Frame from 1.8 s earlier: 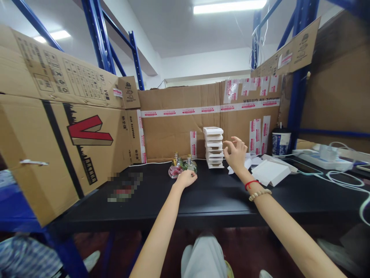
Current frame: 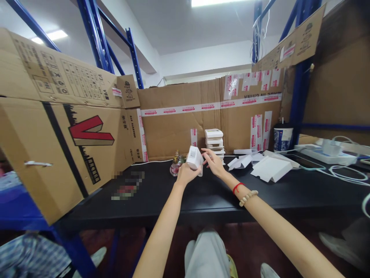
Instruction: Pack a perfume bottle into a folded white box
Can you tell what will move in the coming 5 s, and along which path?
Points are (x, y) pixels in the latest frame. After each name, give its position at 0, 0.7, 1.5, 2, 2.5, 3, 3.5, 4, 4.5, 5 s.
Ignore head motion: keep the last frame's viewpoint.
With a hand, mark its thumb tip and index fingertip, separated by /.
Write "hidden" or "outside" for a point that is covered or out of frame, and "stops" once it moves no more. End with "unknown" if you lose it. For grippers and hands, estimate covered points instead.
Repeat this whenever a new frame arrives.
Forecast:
left hand: (198, 167)/(196, 163) (200, 163)/(193, 153) (201, 171)/(203, 162) (198, 171)/(201, 171) (196, 168)/(195, 175) (195, 170)/(194, 171) (186, 170)/(182, 173) (185, 170)/(180, 173) stops
right hand: (204, 155)/(201, 150) (203, 158)/(204, 148) (208, 164)/(207, 158) (205, 166)/(205, 166) (208, 170)/(205, 169) (207, 171)/(207, 169) (210, 170)/(208, 169) (213, 169)/(210, 166) stops

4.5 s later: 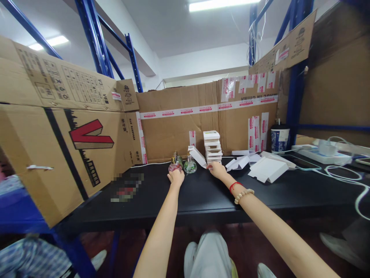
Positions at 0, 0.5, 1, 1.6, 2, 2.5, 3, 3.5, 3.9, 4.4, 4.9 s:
white box with flower picture: (198, 158) (198, 157) (197, 157) (197, 156) (197, 156) (198, 157) (198, 156) (198, 157) (197, 157) (194, 153) (197, 166)
left hand: (182, 170)/(179, 173) (182, 169)/(181, 175) (193, 171)/(194, 171) (195, 174)/(198, 166) (194, 173)/(194, 166) (192, 172)/(194, 170) (193, 172)/(195, 170) (194, 173)/(196, 169) (198, 174)/(200, 172) (197, 175)/(201, 174) (188, 163)/(186, 163)
right hand: (211, 169)/(207, 169) (212, 169)/(207, 169) (211, 169)/(205, 168) (210, 170)/(205, 169) (210, 166)/(205, 161) (209, 167)/(207, 163) (206, 172)/(203, 168) (205, 172)/(203, 168) (201, 166)/(201, 154) (198, 160)/(198, 154) (200, 162)/(200, 156)

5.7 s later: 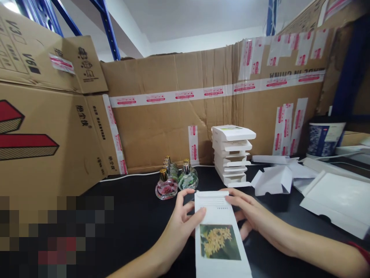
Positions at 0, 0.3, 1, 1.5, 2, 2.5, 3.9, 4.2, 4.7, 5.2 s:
white box with flower picture: (220, 236) (220, 241) (221, 247) (224, 258) (219, 258) (220, 259) (210, 260) (209, 262) (207, 250) (209, 248)
left hand: (205, 207)/(194, 193) (207, 210)/(202, 196) (208, 210)/(202, 196) (213, 219)/(207, 193) (208, 214)/(206, 192) (211, 216)/(207, 194) (209, 212)/(210, 197) (210, 214)/(211, 199) (200, 200)/(200, 189) (198, 201)/(198, 192)
right hand: (224, 197)/(217, 195) (226, 192)/(216, 194) (226, 195)/(216, 192) (223, 202)/(217, 197) (223, 202)/(214, 196) (224, 206)/(215, 198) (224, 206)/(210, 199) (224, 211)/(210, 201) (224, 202)/(210, 195) (223, 204)/(211, 192)

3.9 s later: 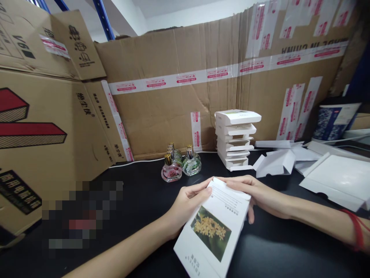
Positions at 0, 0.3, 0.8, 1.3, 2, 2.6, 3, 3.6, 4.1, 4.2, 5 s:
white box with flower picture: (212, 228) (212, 230) (209, 221) (211, 219) (230, 194) (198, 171) (195, 169) (196, 166) stops
white folded cardboard insert: (274, 163) (274, 163) (274, 163) (274, 163) (274, 163) (274, 163) (274, 163) (274, 163) (274, 163) (274, 163) (269, 154)
left hand: (212, 189)/(213, 178) (212, 191)/(214, 180) (203, 180)/(203, 171) (201, 180)/(201, 174) (214, 199)/(210, 180) (196, 176)/(188, 165) (195, 180)/(184, 165) (203, 198)/(212, 200) (200, 184)/(198, 190) stops
right hand: (226, 185)/(213, 180) (226, 188)/(213, 182) (226, 181)/(213, 176) (225, 183)/(214, 174) (229, 170)/(220, 191) (228, 179)/(239, 206) (227, 184)/(233, 209) (230, 191)/(235, 202) (251, 179)/(250, 178) (252, 179)/(251, 180) (240, 181)/(232, 159)

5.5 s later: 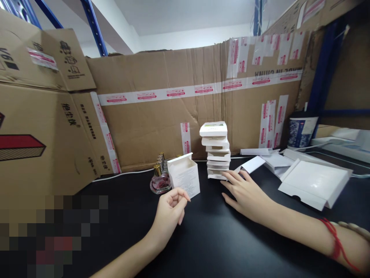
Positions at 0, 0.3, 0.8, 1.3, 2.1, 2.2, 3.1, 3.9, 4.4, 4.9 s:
white folded cardboard insert: (250, 166) (252, 171) (256, 170) (254, 163) (229, 187) (230, 193) (217, 199) (215, 200) (214, 210) (215, 206)
left hand: (188, 197)/(187, 202) (188, 197)/(187, 202) (189, 197)/(187, 202) (189, 197)/(187, 201) (188, 197)/(187, 200) (188, 197)/(188, 201) (198, 197)/(200, 209) (197, 194)/(189, 206) (199, 208)/(192, 211) (197, 204)/(194, 202)
right hand: (223, 191)/(222, 184) (224, 192)/(222, 184) (226, 191)/(228, 179) (225, 189)/(223, 161) (221, 199)/(221, 168) (220, 199)/(220, 166) (220, 210)/(212, 179) (217, 214)/(208, 188) (218, 223)/(207, 194) (215, 216)/(208, 193)

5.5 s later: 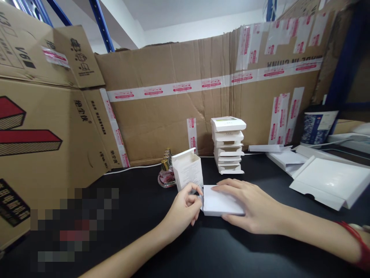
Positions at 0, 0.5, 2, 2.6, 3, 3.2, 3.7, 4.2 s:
left hand: (201, 202)/(200, 196) (202, 202)/(200, 198) (205, 200)/(201, 198) (205, 200)/(202, 199) (205, 199)/(202, 198) (204, 203)/(202, 198) (193, 193)/(190, 190) (183, 187)/(182, 182)
right hand: (228, 215)/(214, 192) (224, 201)/(215, 189) (228, 210)/(214, 188) (228, 212)/(214, 190) (230, 214)/(214, 191) (230, 219)/(212, 188) (228, 218)/(213, 184) (224, 213)/(211, 191)

